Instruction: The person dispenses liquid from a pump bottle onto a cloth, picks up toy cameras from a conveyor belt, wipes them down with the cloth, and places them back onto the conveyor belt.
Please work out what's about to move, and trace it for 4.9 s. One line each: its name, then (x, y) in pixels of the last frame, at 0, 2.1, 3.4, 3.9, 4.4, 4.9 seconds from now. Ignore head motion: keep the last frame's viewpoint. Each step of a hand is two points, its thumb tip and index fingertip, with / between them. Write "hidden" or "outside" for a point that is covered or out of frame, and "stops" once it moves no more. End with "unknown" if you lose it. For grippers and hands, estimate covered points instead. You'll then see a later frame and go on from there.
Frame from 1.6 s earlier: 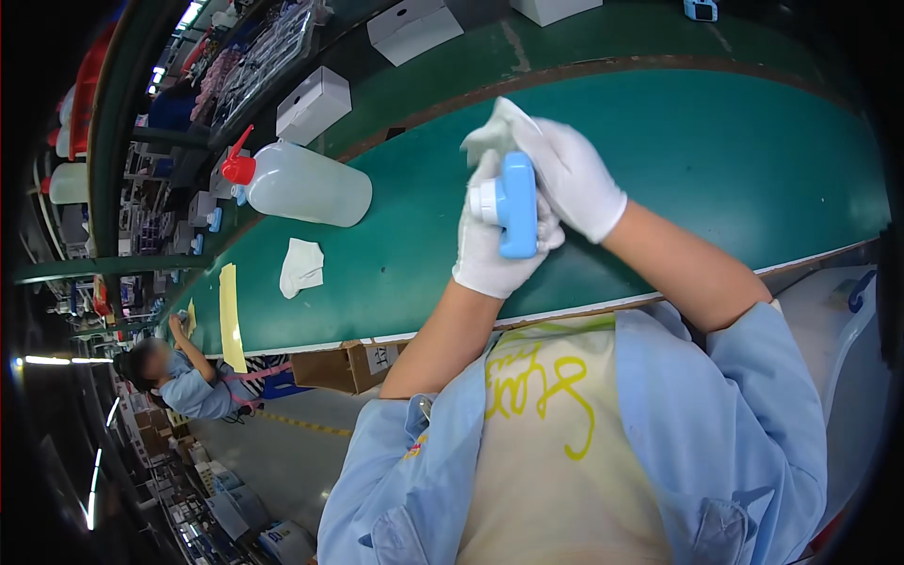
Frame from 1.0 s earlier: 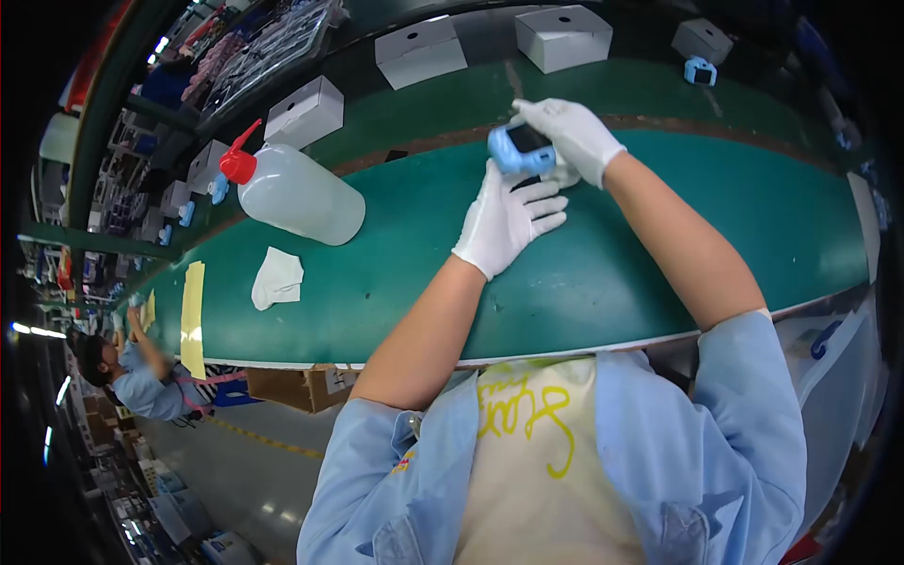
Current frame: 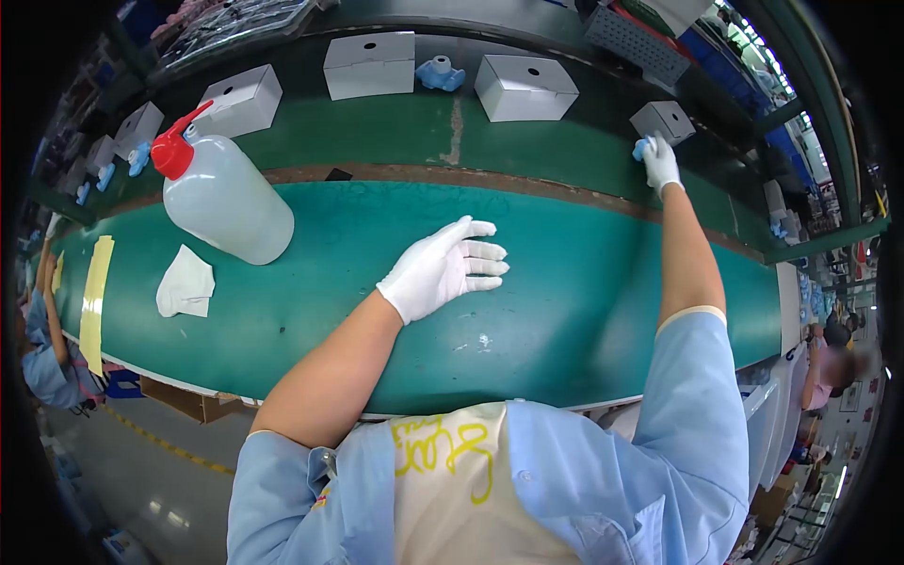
white wiping cloth: (651, 164) (443, 255) (459, 259) (464, 250) (408, 269) (498, 287)
blue toy camera: (643, 148) hidden (443, 275) (432, 230) (453, 241) (471, 250)
left hand: (464, 220)/(493, 232) (439, 218)/(451, 200) (436, 218)/(461, 197) (421, 205)/(465, 196) (402, 208)/(444, 193) (506, 293)/(497, 235)
right hand: (648, 143)/(656, 135) (400, 191)/(412, 187) (426, 189)/(417, 198) (439, 181)/(421, 188) (412, 218)/(412, 200) (445, 228)/(441, 228)

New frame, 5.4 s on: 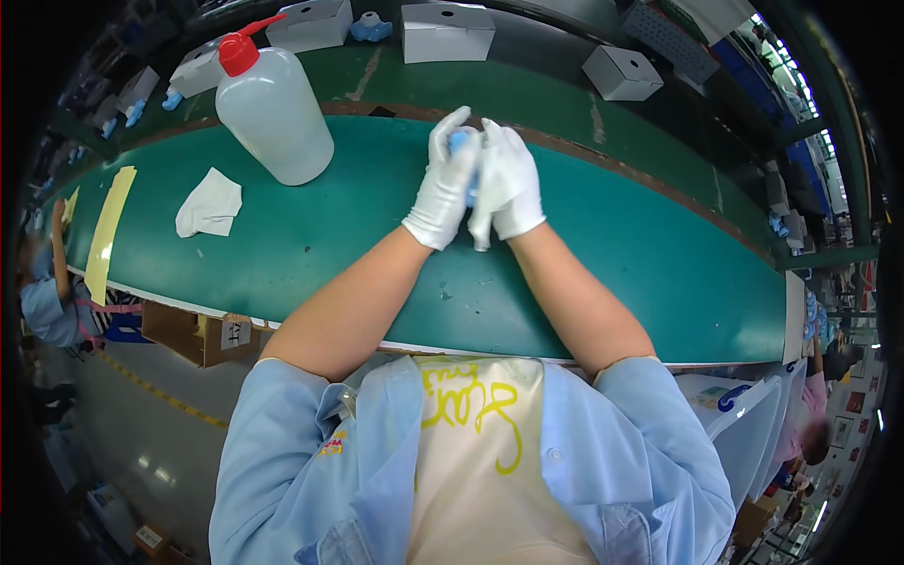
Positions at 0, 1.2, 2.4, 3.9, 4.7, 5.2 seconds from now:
white wiping cloth: (486, 198) (489, 162) (506, 210) (515, 190) (531, 210) (529, 214)
blue toy camera: (465, 158) (472, 160) (487, 160) (473, 77) stops
left hand: (477, 142)/(471, 118) (475, 130)/(493, 132) (514, 175)/(486, 132) (465, 128)/(485, 135) (519, 176)/(520, 170) (518, 179)/(517, 173)
right hand: (481, 141)/(472, 133) (488, 140)/(487, 137) (491, 154)/(478, 166) (519, 176)/(505, 168) (528, 181)/(510, 172) (525, 183)/(509, 174)

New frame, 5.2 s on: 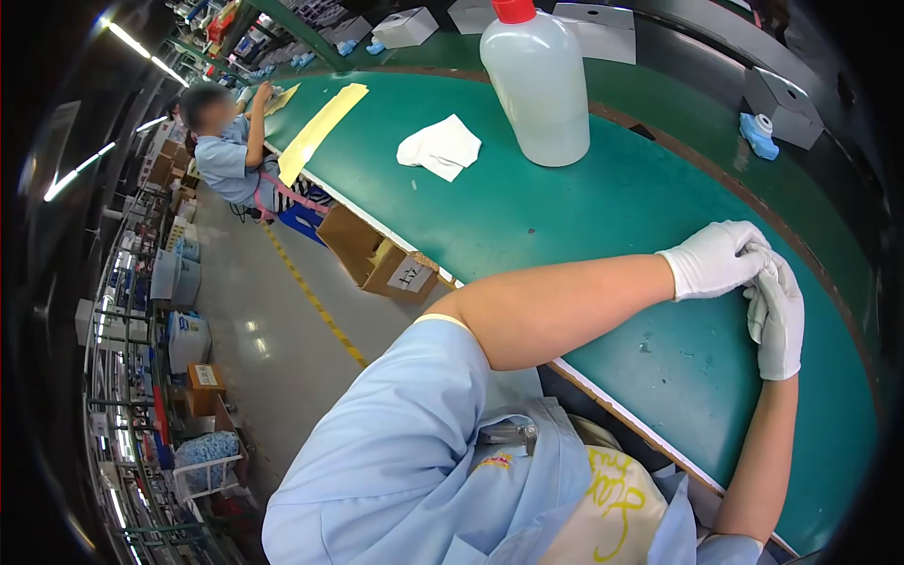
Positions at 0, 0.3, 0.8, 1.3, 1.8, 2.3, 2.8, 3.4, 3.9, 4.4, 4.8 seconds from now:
white wiping cloth: (756, 304) (756, 307) (757, 307) (757, 306) (737, 277) (734, 265) (736, 259) (739, 263) (741, 261) (747, 264) (740, 259)
left hand: (761, 260)/(759, 253) (761, 261)/(760, 254) (760, 260)/(758, 254) (760, 261)/(759, 252) (739, 243)/(742, 235) (736, 240)/(739, 235) (738, 242)/(741, 237) stops
right hand: (765, 267)/(752, 251) (765, 269)/(751, 252) (765, 271)/(751, 253) (761, 268)/(751, 250) (744, 251)/(729, 244) (739, 251)/(726, 249) (739, 255)/(728, 246) stops

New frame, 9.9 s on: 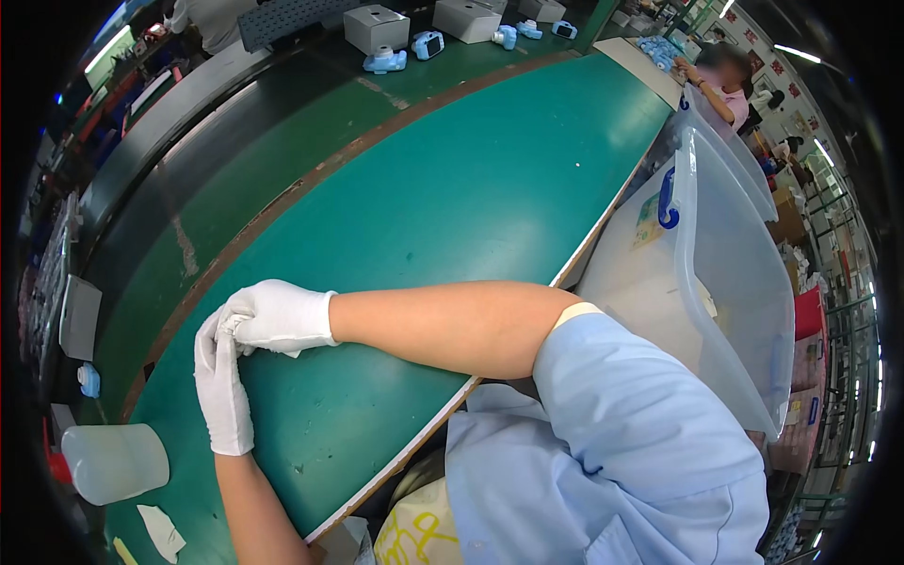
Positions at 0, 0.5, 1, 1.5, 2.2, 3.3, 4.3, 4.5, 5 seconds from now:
white wiping cloth: (237, 329) (239, 329) (247, 319) (232, 340) (227, 375) (261, 148) (202, 298) (189, 397) (183, 388)
blue toy camera: (384, 61) (384, 61) (384, 61) (384, 61) (384, 61) (244, 140) (266, 423) (240, 407) (181, 363)
left hand: (223, 326)/(229, 309) (217, 328)/(220, 306) (211, 330)/(224, 322) (193, 338)/(199, 309) (187, 349)/(199, 320) (219, 319)/(222, 295) (193, 349)/(261, 296) (139, 375)/(195, 300) (133, 378)/(183, 310)
right hand: (236, 328)/(232, 338) (230, 329)/(228, 335) (215, 299)/(207, 299) (212, 319)/(212, 318) (226, 374)/(210, 351) (248, 126)/(242, 129) (208, 319)/(185, 294) (201, 402)/(166, 381) (200, 396)/(169, 368)

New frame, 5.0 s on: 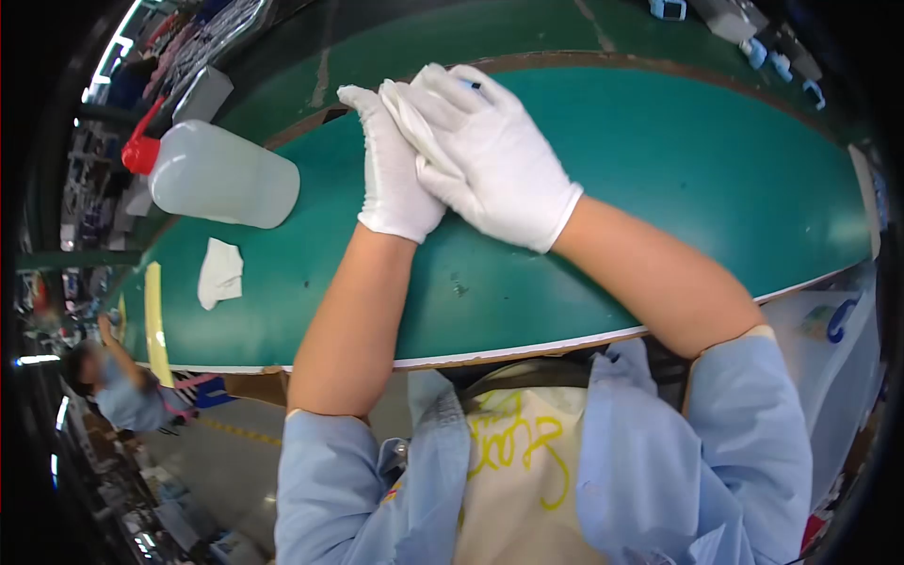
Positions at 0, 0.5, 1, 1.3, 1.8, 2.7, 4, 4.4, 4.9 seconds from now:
white wiping cloth: (414, 124) (530, 63) (498, 75) (439, 88) (443, 1) (482, 25) (455, 77) (465, 66) (448, 87)
blue toy camera: (465, 89) (509, 123) (513, 144) (454, 138) (431, 29) (361, 46) stops
blue toy camera: (667, 7) (667, 7) (667, 7) (667, 7) (667, 7) (514, 18) (484, 155) (502, 145) (490, 116)
left hand: (345, 88)/(446, 70) (483, 95)/(499, 86) (452, 86)/(502, 110) (395, 96)/(438, 75) (405, 82)/(459, 84) (456, 81)/(471, 78) (414, 91)/(497, 78) (423, 85)/(507, 69) (473, 79)/(481, 68)
right hand: (430, 142)/(410, 98) (527, 55)/(507, 58) (502, 74)/(473, 82) (431, 136)/(436, 104) outside/(443, 4) (511, 16)/(502, 13) (464, 108)/(446, 83) (477, 110)/(457, 77) (476, 79)/(477, 79)

